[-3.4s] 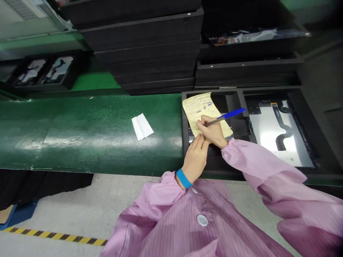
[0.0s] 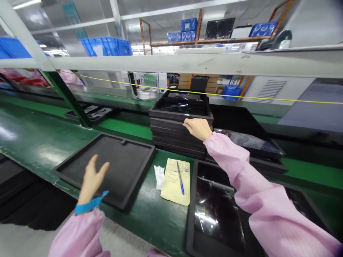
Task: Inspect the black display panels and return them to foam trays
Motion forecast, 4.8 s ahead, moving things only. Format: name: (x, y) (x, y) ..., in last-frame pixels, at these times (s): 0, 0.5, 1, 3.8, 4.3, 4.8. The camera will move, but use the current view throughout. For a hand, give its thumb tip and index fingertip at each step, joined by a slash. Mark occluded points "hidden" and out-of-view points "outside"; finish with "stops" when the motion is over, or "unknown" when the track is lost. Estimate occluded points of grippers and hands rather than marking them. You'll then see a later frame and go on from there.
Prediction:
black display panel with red sticker: (181, 109) (179, 108) hidden (189, 182) (197, 189) (208, 198)
left hand: (109, 164)/(98, 158) (142, 179)/(141, 167) (144, 177)/(141, 166) (138, 180)/(134, 178) unknown
right hand: (185, 123)/(188, 123) (188, 115)/(182, 108) unknown

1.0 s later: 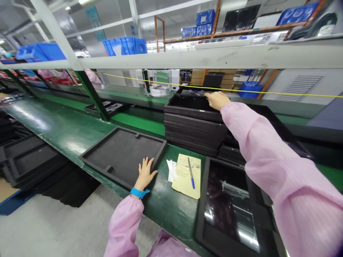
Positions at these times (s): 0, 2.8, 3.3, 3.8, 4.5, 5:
black display panel with red sticker: hidden (205, 173) (213, 179) (225, 187) (220, 199) (210, 201)
left hand: (157, 169)/(154, 159) (154, 169)/(150, 167) unknown

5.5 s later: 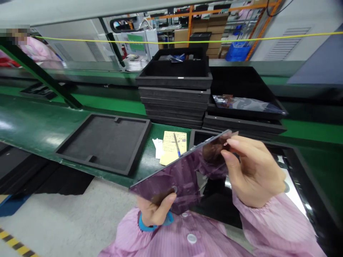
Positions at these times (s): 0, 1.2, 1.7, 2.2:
black display panel with red sticker: (183, 173) (196, 175) (210, 154) (199, 156)
left hand: (173, 193)/(159, 175) (180, 145)/(168, 129) (178, 122)/(173, 115) (173, 141)/(162, 120)

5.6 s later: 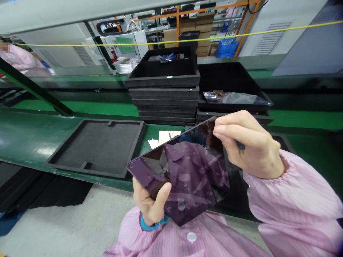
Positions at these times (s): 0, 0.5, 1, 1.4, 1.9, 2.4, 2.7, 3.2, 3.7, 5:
black display panel with red sticker: (183, 170) (180, 168) (180, 169) (192, 178) (192, 184) (181, 168) (173, 155) (172, 64) (169, 50) (157, 63)
left hand: (166, 182)/(149, 166) (160, 174)/(143, 161) (162, 173)/(150, 161) (159, 157)/(148, 140) (166, 153)/(163, 138) (152, 145)/(146, 133) (143, 123)/(142, 111) (120, 137)/(127, 127) (120, 160)/(128, 151) (136, 164)/(143, 158)
right hand: (218, 136)/(209, 137) (212, 139)/(230, 130) (208, 130)/(210, 123) (212, 133)/(199, 137) (210, 144)/(197, 141) (198, 154)/(182, 150) (191, 143)/(184, 137) (183, 57)/(175, 58) (121, 49)/(127, 55) (170, 77)/(173, 72)

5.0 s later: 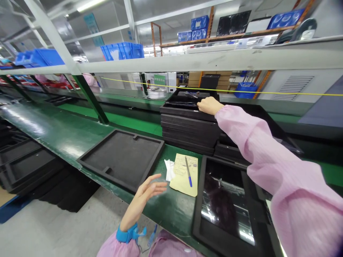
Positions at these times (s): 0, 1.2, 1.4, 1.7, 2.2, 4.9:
black display panel with red sticker: (188, 99) (191, 107) stops
black display panel with wrinkled film: (226, 203) (226, 203) (226, 203) (234, 199) (241, 174) (264, 209)
right hand: (196, 110)/(199, 107) (222, 157)/(226, 160) (232, 168)/(234, 167) (237, 161)/(236, 162) (264, 188)/(268, 176) outside

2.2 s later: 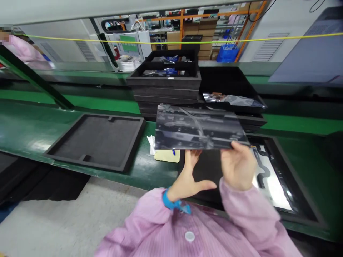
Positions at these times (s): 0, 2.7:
black display panel with wrinkled film: (201, 128) (223, 160)
left hand: (210, 179)/(196, 150) (178, 163)/(174, 136)
right hand: (231, 142)/(236, 131) (232, 211)/(215, 204)

